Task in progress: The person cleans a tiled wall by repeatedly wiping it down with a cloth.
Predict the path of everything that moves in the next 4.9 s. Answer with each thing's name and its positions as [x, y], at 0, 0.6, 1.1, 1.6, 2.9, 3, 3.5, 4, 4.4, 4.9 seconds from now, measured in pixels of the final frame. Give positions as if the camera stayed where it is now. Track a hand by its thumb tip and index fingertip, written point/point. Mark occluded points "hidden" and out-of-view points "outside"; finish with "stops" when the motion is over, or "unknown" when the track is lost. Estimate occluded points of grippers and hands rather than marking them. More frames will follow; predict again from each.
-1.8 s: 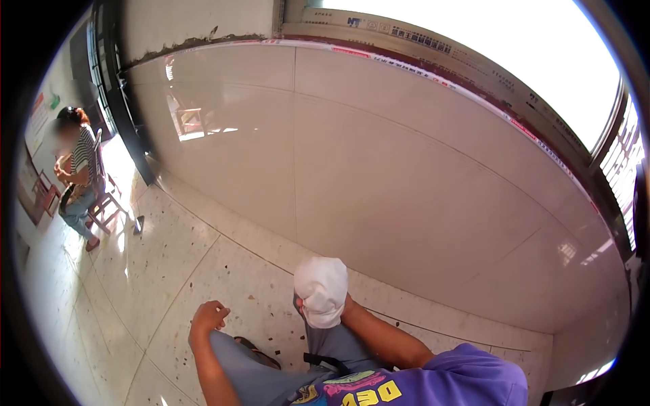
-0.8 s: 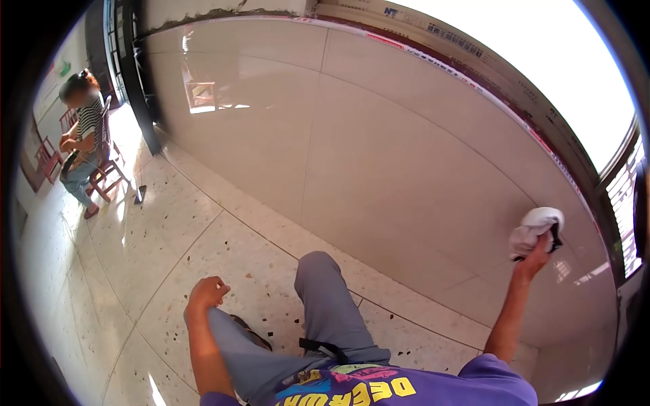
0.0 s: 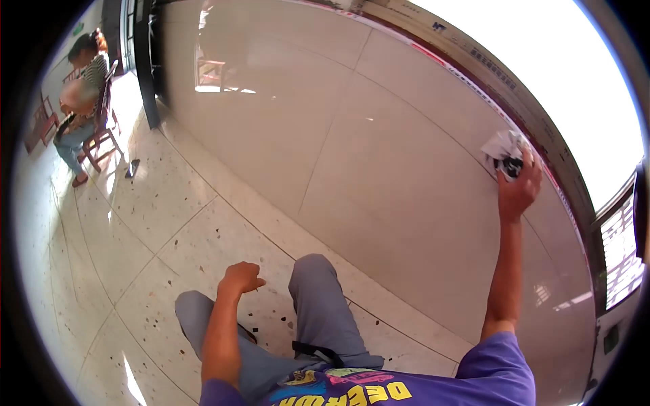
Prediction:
white cloth with black patch: [505, 153] [340, 70] [343, 142] [533, 199] [448, 268] [440, 264] [446, 224] [542, 185] [501, 140] [422, 79]
left hand: [265, 280]/[256, 275] [251, 271]/[243, 267] [252, 272]/[244, 267] [244, 272]/[237, 269] [247, 286]/[240, 278] [247, 286]/[239, 278] [241, 285]/[235, 278] stops
right hand: [503, 166]/[525, 145] [343, 72]/[332, 53] [345, 141]/[333, 130] [529, 209]/[550, 194] [459, 265]/[447, 260] [450, 260]/[438, 255] [463, 217]/[450, 208] [561, 188]/[553, 174] [498, 154]/[519, 134] [431, 94]/[431, 62]

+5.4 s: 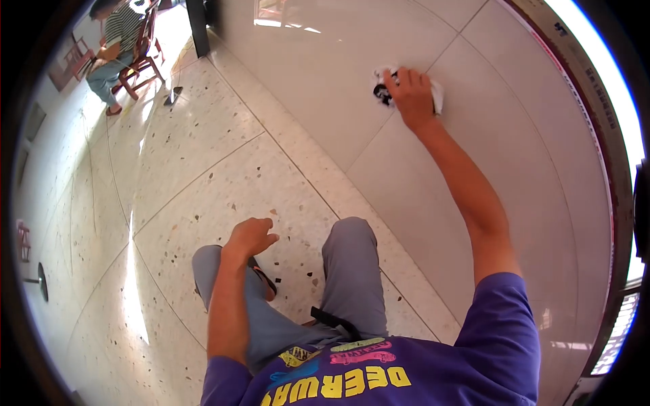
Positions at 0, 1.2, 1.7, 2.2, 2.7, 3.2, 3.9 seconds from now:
white cloth with black patch: [398, 89] [526, 295] [582, 290] [574, 200] [511, 22] [389, 116] [350, 208]
left hand: [275, 238]/[269, 227] [288, 251]/[284, 241] [321, 250]/[317, 232] [336, 267]/[335, 259] [338, 258]/[340, 255] [337, 256]/[337, 251] [308, 197]/[323, 208]
right hand: [398, 84]/[390, 73] [528, 298]/[530, 285] [576, 289]/[592, 298] [574, 213]/[594, 199] [518, 31]/[523, 5] [392, 121]/[401, 104] [360, 197]/[338, 194]

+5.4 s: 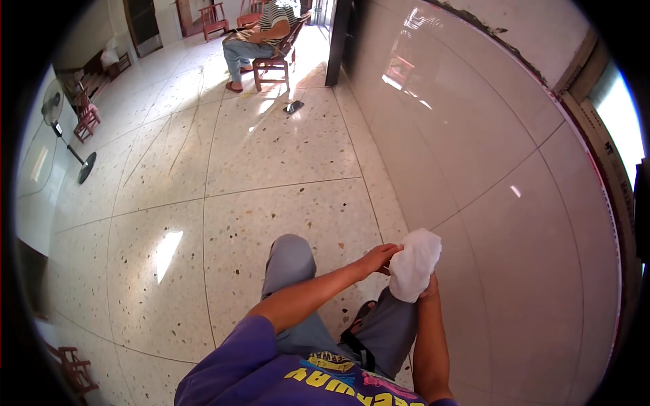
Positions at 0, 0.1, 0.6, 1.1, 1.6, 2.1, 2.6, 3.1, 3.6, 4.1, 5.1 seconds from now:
white cloth with black patch: [414, 264] [414, 264] [414, 264] [413, 263] [413, 264] [413, 263] [412, 263] [413, 263] [413, 264] [431, 281] [442, 285]
left hand: [399, 246]/[404, 252] [399, 246]/[404, 253] [399, 244]/[404, 254] [398, 244]/[404, 252] [398, 243]/[404, 253] [397, 243]/[404, 253] [397, 244]/[404, 253] [396, 244]/[404, 251] [401, 246]/[407, 256] [407, 293]/[401, 293] [377, 284]/[377, 276]

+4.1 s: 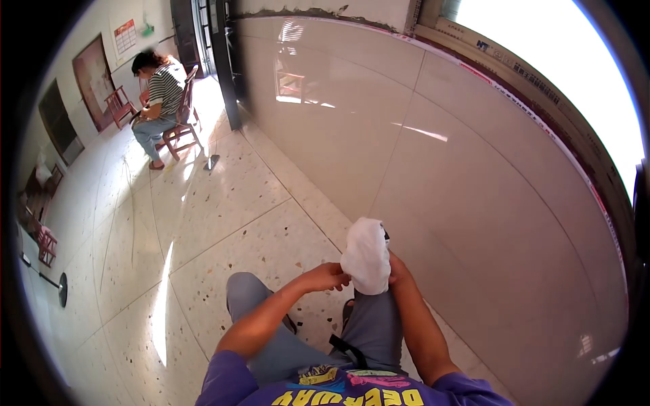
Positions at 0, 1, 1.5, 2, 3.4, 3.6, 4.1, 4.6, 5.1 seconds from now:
white cloth with black patch: [367, 256] [376, 255] [372, 252] [416, 83] [521, 177] [575, 206] [590, 248] [579, 238] [498, 143]
left hand: [350, 276]/[349, 279] [329, 282]/[327, 275] [330, 285]/[329, 280] [328, 279]/[325, 272] [320, 278]/[315, 269] [318, 281]/[314, 270] [318, 284]/[315, 273] [319, 285]/[316, 274] [319, 276]/[314, 267]
right hand: [376, 245]/[360, 244] [375, 251]/[370, 242] [356, 256]/[355, 243] [409, 85]/[422, 65] [537, 187]/[530, 164] [578, 213]/[593, 198] [587, 250]/[608, 249] [576, 236]/[598, 238] [501, 154]/[510, 125]

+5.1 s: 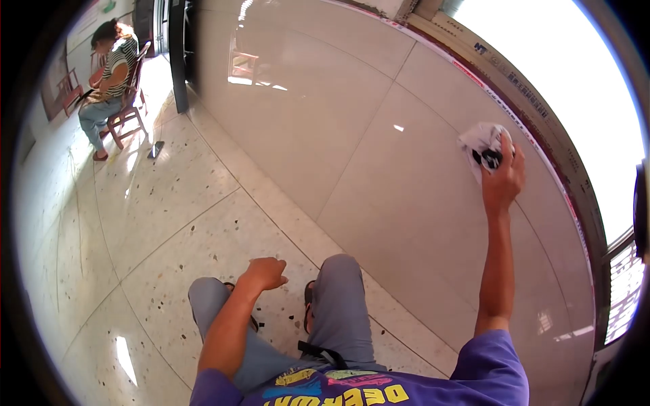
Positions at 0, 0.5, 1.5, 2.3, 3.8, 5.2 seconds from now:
white cloth with black patch: [486, 148] [365, 144] [500, 314] [460, 284] [431, 289] [420, 289]
left hand: [284, 280]/[277, 270] [282, 272]/[274, 263] [271, 276]/[266, 262] [282, 255]/[279, 242] [268, 262]/[260, 254] [291, 253]/[287, 248]
right hand: [485, 158]/[504, 134] [364, 138]/[354, 128] [504, 310]/[512, 312] [468, 278]/[459, 273] [422, 293]/[418, 288] [433, 280]/[418, 268]

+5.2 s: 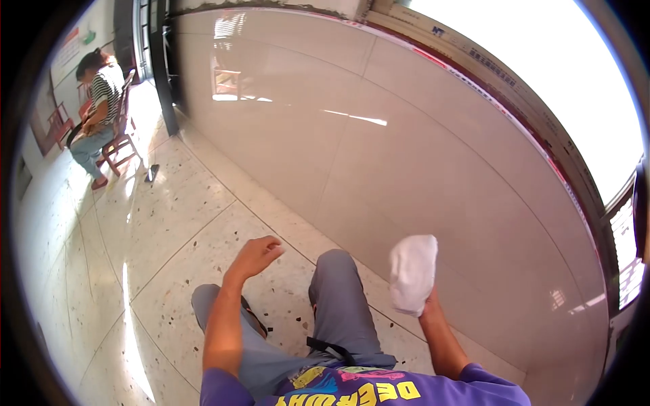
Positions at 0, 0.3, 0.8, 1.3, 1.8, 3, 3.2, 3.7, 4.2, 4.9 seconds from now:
white cloth with black patch: [413, 273] [315, 246] [287, 239] [210, 197] [178, 201] [191, 198] [182, 198] [185, 198] stops
left hand: [283, 250]/[280, 247] [291, 239]/[306, 233] [272, 234]/[288, 226] [190, 198]/[203, 183] [159, 206]/[168, 190] [174, 200]/[183, 186] [167, 201]/[175, 187] [169, 200]/[179, 186] [170, 202]/[178, 188] [172, 205]/[180, 193]
right hand: [425, 262]/[409, 253] [344, 222]/[315, 223] [290, 227]/[299, 209] [238, 331]/[237, 319] [236, 356]/[238, 351] [255, 350]/[248, 342] [245, 369]/[236, 350] [247, 360]/[240, 344] [249, 367]/[242, 359] [257, 376]/[248, 368]

